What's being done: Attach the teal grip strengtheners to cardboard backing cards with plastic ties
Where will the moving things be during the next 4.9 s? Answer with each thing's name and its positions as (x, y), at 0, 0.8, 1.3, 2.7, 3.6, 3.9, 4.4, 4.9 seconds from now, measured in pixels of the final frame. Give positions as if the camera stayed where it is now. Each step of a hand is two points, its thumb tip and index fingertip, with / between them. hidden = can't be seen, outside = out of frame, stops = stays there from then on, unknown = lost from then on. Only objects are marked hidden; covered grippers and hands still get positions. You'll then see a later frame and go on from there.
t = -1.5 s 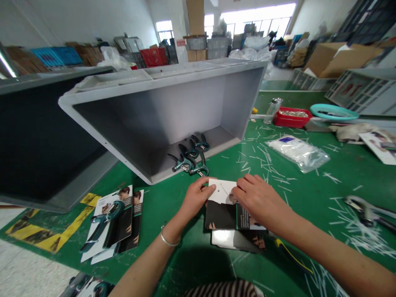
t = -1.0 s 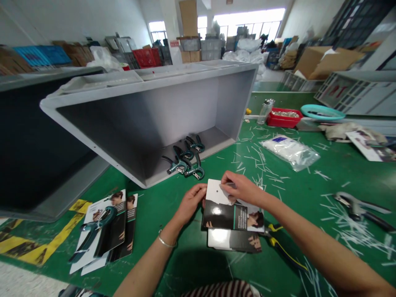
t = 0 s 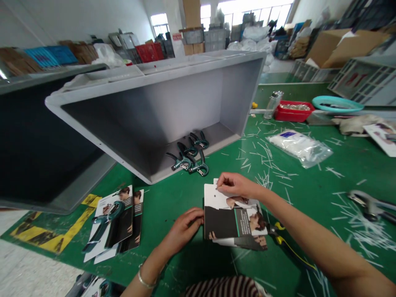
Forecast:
printed cardboard backing card: (234, 213) (228, 217) (229, 220) (230, 206) (232, 218) stops
teal grip strengthener: (201, 167) (201, 167) (201, 167) (204, 165) (228, 206) (228, 206) (230, 204) (230, 203)
white plastic zip tie: (219, 186) (213, 188) (213, 189) (227, 223) (237, 229) stops
left hand: (202, 219)/(209, 216) (206, 200)/(210, 199) (208, 202)/(209, 198) (212, 215)/(210, 219) (221, 201)/(223, 196) (228, 193)/(229, 192) (231, 196)/(232, 196) (231, 198)/(232, 198)
right hand: (220, 189)/(221, 188) (215, 188)/(214, 188) (214, 190)/(213, 191) (211, 158)/(209, 157) (243, 212)/(240, 209) (232, 208)/(231, 209) (234, 204)/(233, 209) (233, 204)/(233, 209)

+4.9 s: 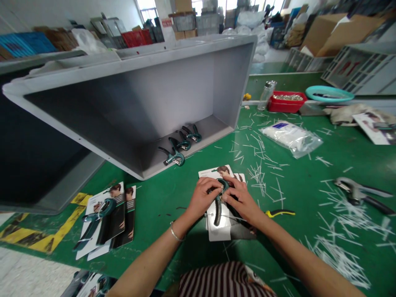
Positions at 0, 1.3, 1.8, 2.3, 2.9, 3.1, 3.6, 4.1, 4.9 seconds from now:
printed cardboard backing card: (223, 210) (220, 202) (216, 202) (217, 200) (217, 197) (217, 194) (221, 192) (224, 197) (230, 203)
yellow-handled cutters: (275, 216) (275, 216) (275, 216) (275, 216) (275, 216) (275, 216) (275, 216) (277, 226) (249, 204)
white plastic zip tie: (228, 218) (214, 213) (217, 207) (217, 208) (217, 209) (216, 207) (217, 210) hidden hidden
left hand: (222, 189)/(223, 190) (210, 213)/(211, 211) (214, 209)/(217, 208) (214, 208)/(212, 198) (217, 211)/(220, 201) (217, 211)/(221, 204) (220, 219)/(217, 208) (208, 200)/(209, 196) (219, 201)/(215, 187)
right hand: (224, 195)/(224, 200) (223, 221)/(225, 220) (221, 208)/(219, 208) (225, 209)/(228, 212) (221, 212)/(223, 212) (220, 213)/(222, 214) (226, 209)/(225, 212) (283, 237)/(275, 212) (255, 202)/(240, 185)

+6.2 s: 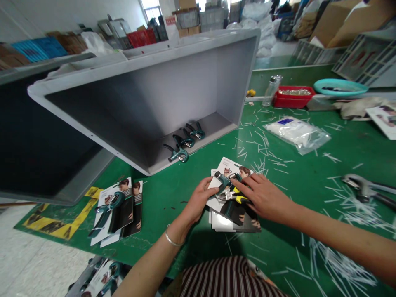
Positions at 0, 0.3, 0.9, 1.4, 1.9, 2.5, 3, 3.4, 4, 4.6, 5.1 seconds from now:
printed cardboard backing card: (229, 191) (232, 190) (157, 197) (90, 203) stops
teal grip strengthener: (228, 186) (228, 185) (161, 196) (87, 208) stops
yellow-handled cutters: (239, 196) (239, 196) (285, 227) (281, 224) stops
printed cardboard backing card: (235, 224) (235, 224) (235, 224) (235, 198) (222, 191) (206, 196) (205, 195) (207, 197) (209, 200) (213, 204) (212, 200)
white plastic zip tie: hidden hidden hidden hidden (256, 166) (222, 175) (221, 185) (215, 190) (211, 193) (215, 194) (212, 198)
right hand: (244, 200)/(232, 180) (245, 202)/(233, 186) (279, 213)/(270, 195) (277, 159)/(277, 160) (257, 173)/(256, 178) (218, 176)/(219, 178) (217, 187)/(213, 187) (210, 192)/(209, 193) (211, 193)/(209, 194) (217, 194)/(214, 194) (215, 200)/(211, 200)

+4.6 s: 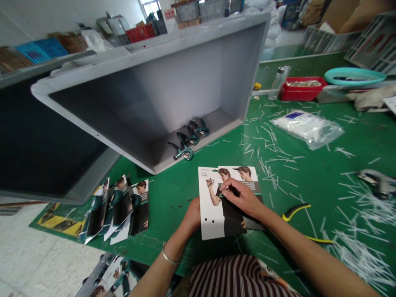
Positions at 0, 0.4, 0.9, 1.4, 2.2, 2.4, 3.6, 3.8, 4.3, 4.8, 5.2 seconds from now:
printed cardboard backing card: (222, 202) (220, 199) (223, 196) (233, 193) (231, 190) (228, 189) (238, 196) (241, 199) (236, 203) (236, 204) (230, 194)
white plastic zip tie: (223, 192) (220, 196) (225, 191) (235, 196) hidden hidden hidden hidden hidden hidden hidden
white plastic zip tie: hidden hidden hidden hidden (269, 150) (268, 149) (238, 168) (234, 171) (222, 175) (219, 187) (205, 178)
left hand: (213, 209)/(213, 210) (206, 193)/(206, 185) (217, 195)/(210, 184) (227, 190)/(221, 182) (210, 174)/(210, 170) (209, 176)/(209, 175) (224, 179)/(221, 176) (217, 186)/(217, 187) (215, 191)/(220, 190) (210, 188)/(210, 179) (205, 183)/(201, 182)
right hand: (225, 192)/(222, 192) (224, 198)/(219, 198) (229, 196)/(226, 197) (273, 140)/(275, 143) (265, 162)/(264, 161) (260, 159)/(260, 160) unknown

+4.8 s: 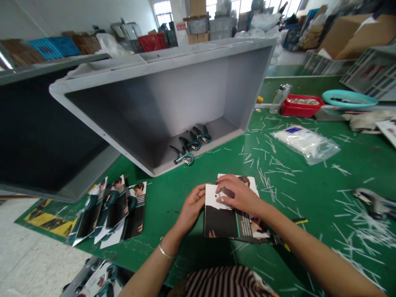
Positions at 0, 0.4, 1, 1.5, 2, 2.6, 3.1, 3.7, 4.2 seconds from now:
printed cardboard backing card: (235, 214) (230, 203) (238, 204) (240, 208) (240, 208) (239, 211) (239, 210) (238, 209) (238, 188)
teal grip strengthener: (184, 157) (184, 157) (185, 158) (207, 162) (232, 197) (234, 201) (234, 200) (234, 200) (233, 197)
white plastic zip tie: (219, 195) (205, 184) (233, 224) (233, 224) (233, 224) (233, 224) (233, 224) (233, 224) hidden
left hand: (211, 195)/(211, 186) (205, 190)/(201, 189) (180, 167)/(182, 162) (195, 167)/(198, 174) (225, 191)/(223, 195) (236, 193)/(236, 192) (237, 193)/(239, 194) (237, 196)/(239, 198) (237, 195)/(234, 198)
right hand: (220, 200)/(218, 194) (231, 190)/(226, 187) (248, 195)/(242, 195) (237, 186)/(244, 179) (247, 207)/(255, 209) (238, 200)/(238, 200) (239, 200)/(236, 204) (238, 197)/(236, 202) (238, 204)/(236, 203)

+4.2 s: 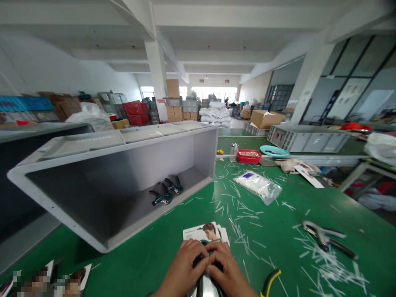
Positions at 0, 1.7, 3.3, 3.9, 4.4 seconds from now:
yellow-handled cutters: (269, 285) (269, 285) (269, 285) (269, 285) (277, 274)
printed cardboard backing card: (203, 247) (206, 274) (200, 272) (207, 271) (205, 265)
teal grip strengthener: (205, 260) (205, 270) (202, 263) (203, 265) (201, 257)
left hand: (207, 256)/(206, 262) (197, 291)/(201, 292) (199, 292)/outside (185, 290)/(185, 282) (190, 261)/(192, 264)
right hand: (211, 269)/(208, 269) (207, 284)/(204, 284) (203, 296)/outside outside/(231, 290) (281, 279)/(274, 278)

